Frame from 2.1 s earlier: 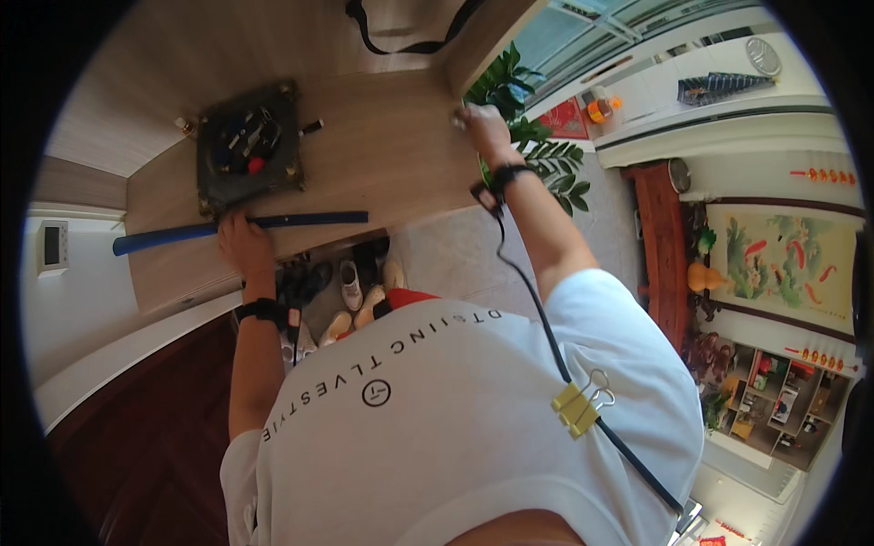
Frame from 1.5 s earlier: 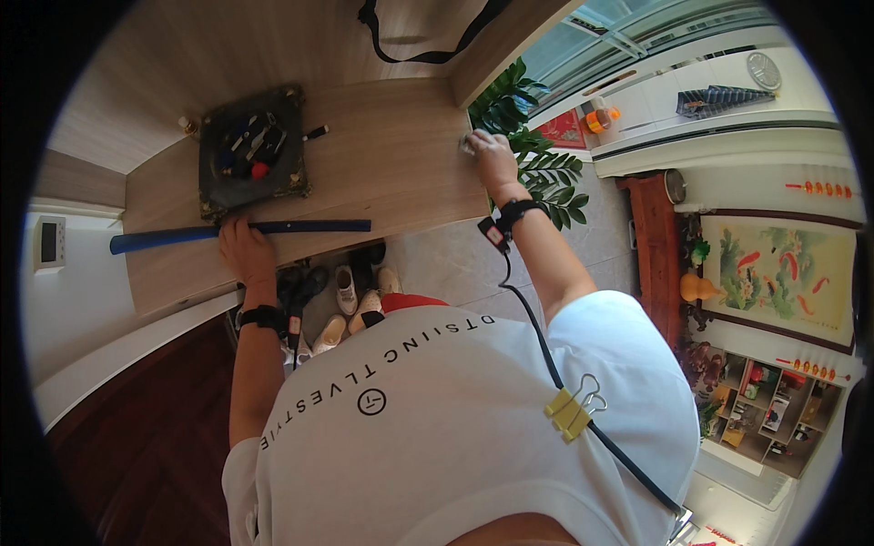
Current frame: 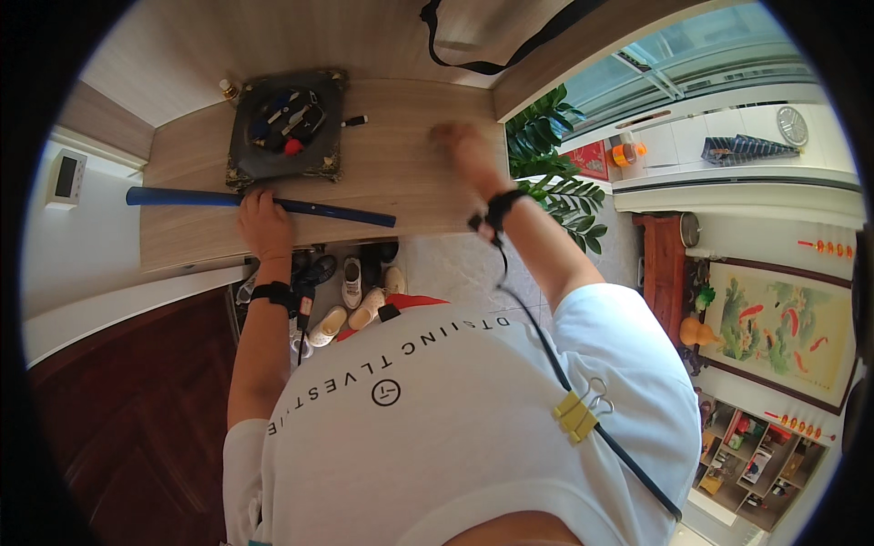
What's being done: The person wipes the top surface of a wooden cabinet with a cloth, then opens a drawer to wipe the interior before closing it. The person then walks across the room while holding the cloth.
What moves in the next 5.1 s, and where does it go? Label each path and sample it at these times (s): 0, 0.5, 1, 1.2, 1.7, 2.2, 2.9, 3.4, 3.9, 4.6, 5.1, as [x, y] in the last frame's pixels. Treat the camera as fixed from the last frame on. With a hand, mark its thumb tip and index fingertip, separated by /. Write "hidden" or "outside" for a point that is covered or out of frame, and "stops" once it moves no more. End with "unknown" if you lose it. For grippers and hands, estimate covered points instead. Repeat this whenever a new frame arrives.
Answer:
gray-beige cleaning cloth: [438, 134] [395, 121] [368, 98] [369, 93] [469, 95] [492, 155] [418, 94] [400, 162] [476, 113] [419, 187] [386, 202]
small black stick with white tip: [355, 121] [355, 121] [355, 95] [355, 84] hidden hidden hidden hidden hidden hidden hidden
right hand: [449, 145]/[438, 137] [402, 128]/[393, 120] [375, 105]/[365, 88] [377, 105]/[368, 98] [472, 99]/[474, 96] [487, 163]/[486, 152] [424, 106]/[409, 89] [423, 170]/[403, 162] [474, 122]/[475, 122] [444, 197]/[426, 186] [411, 217]/[387, 210]

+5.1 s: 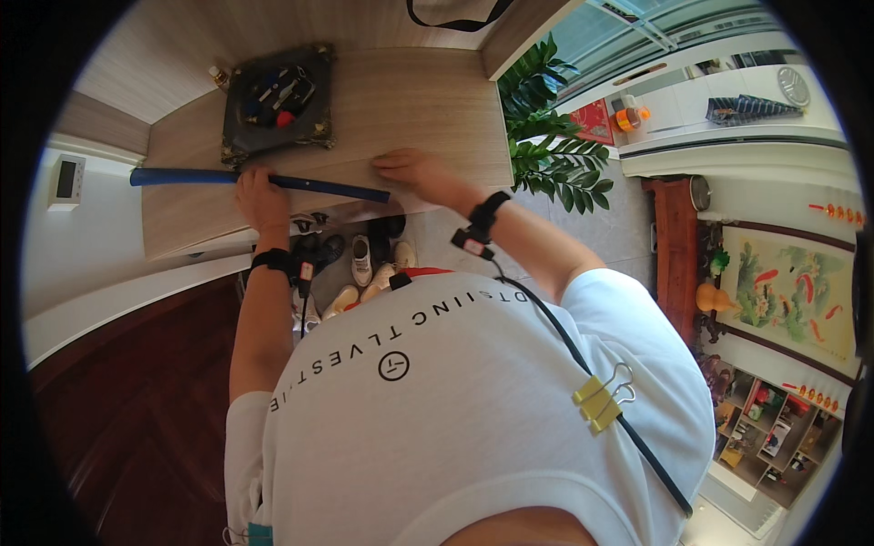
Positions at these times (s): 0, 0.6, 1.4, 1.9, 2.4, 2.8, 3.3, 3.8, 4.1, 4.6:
gray-beige cleaning cloth: [382, 167] [442, 166] [492, 106] [499, 142] [505, 203] [347, 231] [339, 257] [360, 262] [322, 234] [359, 299]
long blue shoehorn: [259, 179] [260, 180] [259, 187] [259, 179] [260, 161] [248, 160] stops
light wooden cabinet door with dark handle: hidden hidden hidden [403, 216] [403, 216] [403, 216] [403, 216] [403, 216] [394, 210] [405, 239]
left hand: [267, 182]/[270, 173] [265, 183]/[270, 172] [262, 190]/[266, 178] [263, 184]/[268, 173] [269, 169]/[266, 151] [245, 258]/[235, 237] [265, 371]/[261, 365] [270, 385]/[276, 383] [290, 404]/[284, 398] [267, 382]/[267, 374]
right hand: [409, 179]/[384, 173] [464, 181]/[440, 169] [506, 113]/[491, 100] [508, 149]/[495, 137] [505, 210]/[507, 189] [356, 223]/[354, 208] [348, 285]/[333, 242] [356, 245]/[351, 244] [310, 222]/[319, 209] [342, 287]/[344, 275]

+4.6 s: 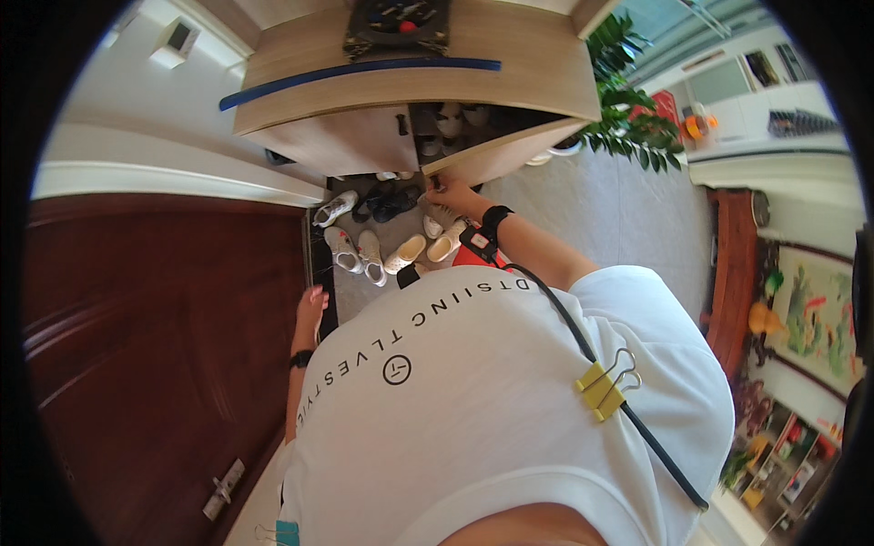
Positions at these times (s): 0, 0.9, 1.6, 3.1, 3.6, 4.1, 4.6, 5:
gray-beige cleaning cloth: [440, 214] [454, 189] [517, 152] [489, 198] [486, 161] [423, 140] [300, 176] [256, 147]
light wooden cabinet door with dark handle: [497, 156] [514, 162] [510, 166] [494, 155] [500, 126] stops
light wooden cabinet door with dark handle: [341, 142] [341, 142] [341, 142] [341, 142] [332, 140] [331, 159] [312, 181] [297, 199]
left hand: [320, 294]/[321, 288] [446, 204]/[447, 182] [447, 213]/[448, 190] [429, 193]/[426, 162] [404, 143]/[395, 128] [392, 191]/[380, 186] [373, 231]/[368, 228] [348, 257]/[348, 251]
right hand: [426, 197]/[429, 189] [468, 206]/[452, 190] [537, 164]/[523, 149] [491, 201]/[484, 180] [488, 158]/[479, 140] [436, 137]/[411, 130] [321, 163]/[298, 176] [265, 146]/[254, 147]

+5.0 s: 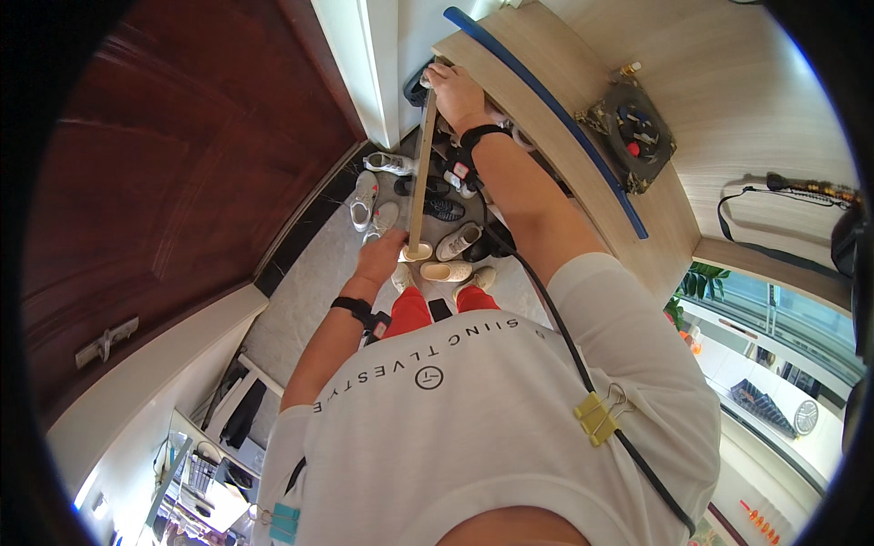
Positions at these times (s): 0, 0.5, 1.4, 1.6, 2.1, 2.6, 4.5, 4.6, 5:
gray-beige cleaning cloth: [430, 75] [401, 216] [512, 227] [590, 238] [629, 290] [669, 274] [634, 239] stops
long blue shoehorn: [563, 115] [563, 115] [563, 115] [563, 115] [563, 115] [563, 115] [584, 137] [585, 138] [575, 133]
light wooden cabinet door with dark handle: [423, 164] [417, 151] [434, 154] [455, 151] [472, 136] [461, 125] stops
left hand: [401, 242]/[404, 236] [382, 238]/[385, 233] [425, 239]/[425, 232] [468, 233]/[465, 224] [517, 200]/[504, 197] [512, 187]/[502, 182] [521, 147]/[521, 142] [535, 141]/[534, 135] [557, 129]/[556, 128]
right hand: [438, 83]/[429, 74] [421, 222]/[400, 213] [523, 239]/[512, 201] [607, 248]/[594, 212] [636, 294]/[634, 276] [669, 281]/[673, 267] [629, 243]/[635, 239] stops

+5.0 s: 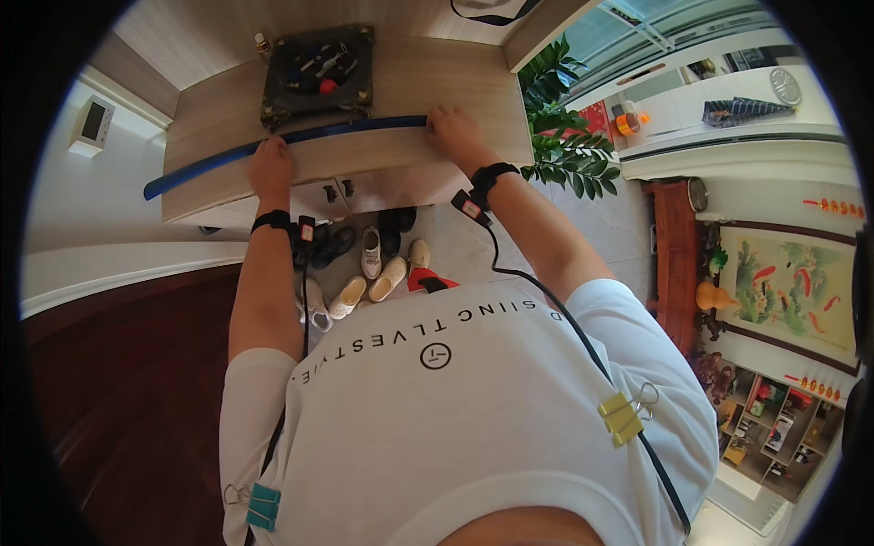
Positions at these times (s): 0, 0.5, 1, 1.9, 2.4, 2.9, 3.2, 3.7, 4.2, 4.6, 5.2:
gray-beige cleaning cloth: [430, 127] [443, 124] [456, 120] [620, 278] [669, 347] [662, 368] [658, 343] [679, 290] [718, 298] [694, 302] [681, 273]
long blue shoehorn: [283, 139] [279, 141] [272, 142] [397, 143] stops
left hand: [281, 146]/[281, 145] [283, 147]/[285, 145] [286, 145]/[287, 143] [285, 229]/[286, 227] [455, 276]/[458, 274] [644, 339]/[656, 325] [649, 340]/[667, 335] [673, 280]/[679, 278] [723, 271]/[724, 273] [695, 270]/[695, 266] [686, 271]/[682, 267]
right hand: [431, 133]/[434, 124] [433, 131]/[437, 127] [456, 125]/[458, 121] [541, 339]/[540, 339] [678, 352]/[679, 342] [668, 372]/[670, 361] [665, 349]/[666, 339] [686, 301]/[685, 291] [708, 326]/[711, 319] [701, 312]/[704, 306] [701, 289]/[695, 277]

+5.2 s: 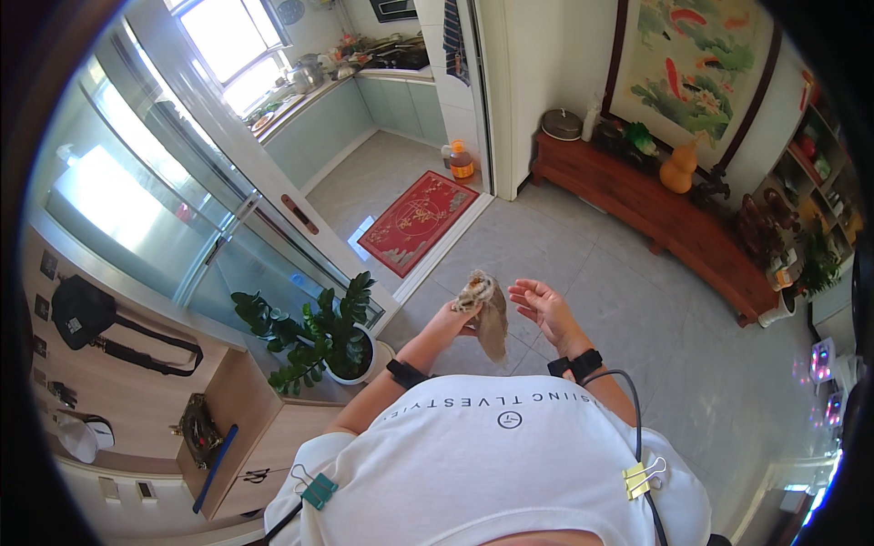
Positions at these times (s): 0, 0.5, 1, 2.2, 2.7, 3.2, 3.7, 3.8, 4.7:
gray-beige cleaning cloth: [486, 308] [523, 313] [533, 308] [565, 326] [583, 321] [562, 288] [538, 227] [539, 231] [492, 329]
left hand: [481, 304]/[486, 298] [445, 319]/[450, 315] [409, 389]/[412, 386] [423, 418]/[423, 415] [432, 409]/[431, 406] [426, 389]/[425, 388] [419, 312]/[421, 312] [419, 309]/[422, 309] [554, 456]/[551, 457]
right hand: [523, 292]/[513, 284] [528, 307]/[520, 303] [557, 311]/[544, 295] [569, 314]/[561, 310] [585, 308]/[578, 305] [565, 275]/[559, 273] [542, 220]/[538, 221] [542, 223]/[538, 224] [495, 322]/[484, 326]

